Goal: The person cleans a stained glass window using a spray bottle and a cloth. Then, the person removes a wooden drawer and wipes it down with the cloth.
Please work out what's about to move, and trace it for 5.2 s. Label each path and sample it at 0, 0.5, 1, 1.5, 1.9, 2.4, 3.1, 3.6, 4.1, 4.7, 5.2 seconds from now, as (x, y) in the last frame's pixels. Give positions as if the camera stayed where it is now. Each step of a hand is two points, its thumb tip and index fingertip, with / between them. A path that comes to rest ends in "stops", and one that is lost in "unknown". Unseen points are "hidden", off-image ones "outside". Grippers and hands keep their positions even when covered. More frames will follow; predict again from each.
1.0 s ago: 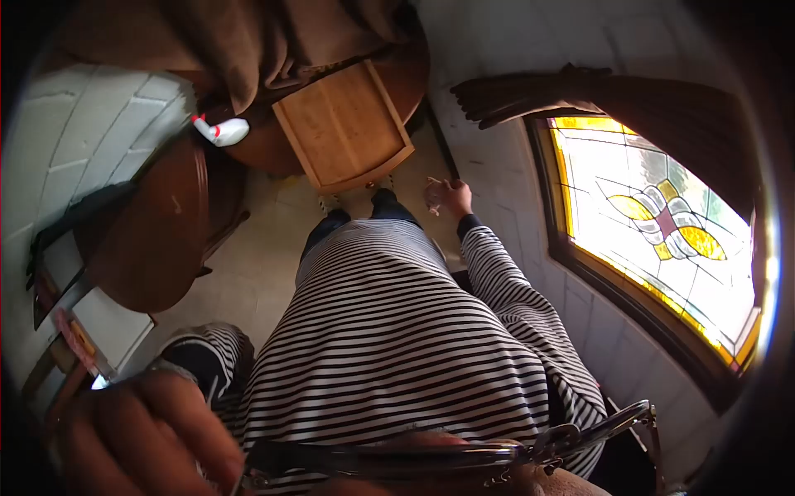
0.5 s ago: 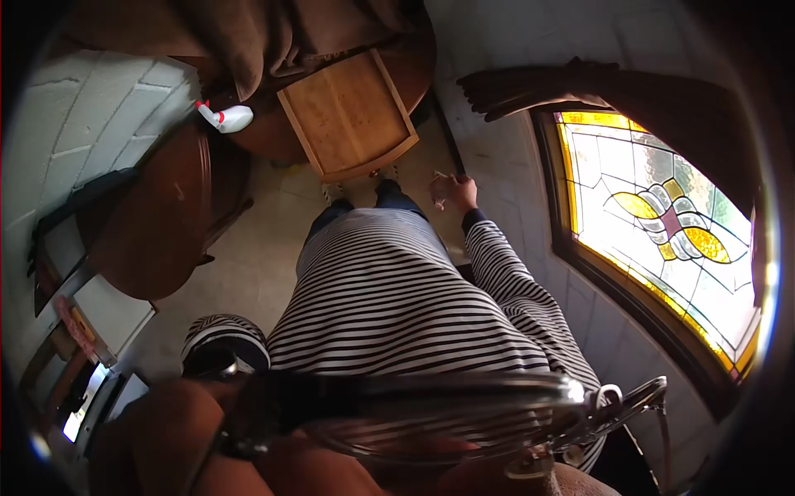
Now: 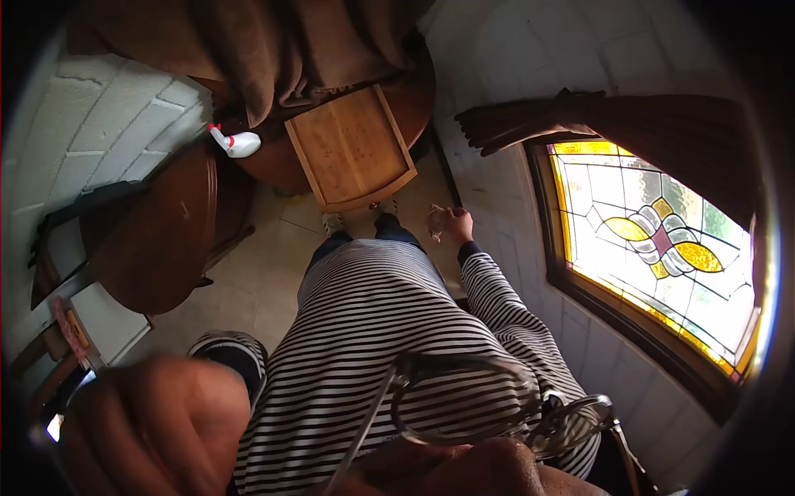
small crumpled patterned cloth: (439, 221) (443, 226) (436, 193) (365, 175) (365, 170) (366, 133) (333, 146) (352, 98) (303, 130) (337, 122) (332, 161)
left hand: outside/(102, 495) (303, 437)/(286, 420) outside (155, 280)/(162, 223) (324, 207)/(312, 212) (328, 205)/(322, 214) stops
right hand: (445, 209)/(449, 214) (450, 213)/(453, 218) (448, 185)/(449, 189) (368, 195)/(365, 170) (366, 203)/(357, 174) (375, 141)/(365, 130) (349, 159)/(335, 149) (354, 107)/(341, 99) (312, 146)/(298, 141) (348, 133)/(334, 128) (350, 170)/(333, 167)

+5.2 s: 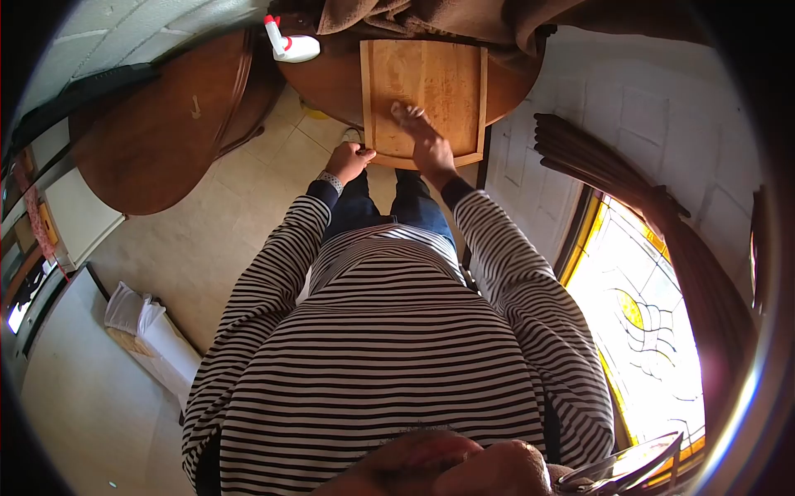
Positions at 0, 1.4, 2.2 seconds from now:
small crumpled patterned cloth: (406, 113) (427, 60) (396, 79)
right hand: (422, 131)/(404, 120) (436, 85)/(421, 68) (400, 97)/(384, 82)

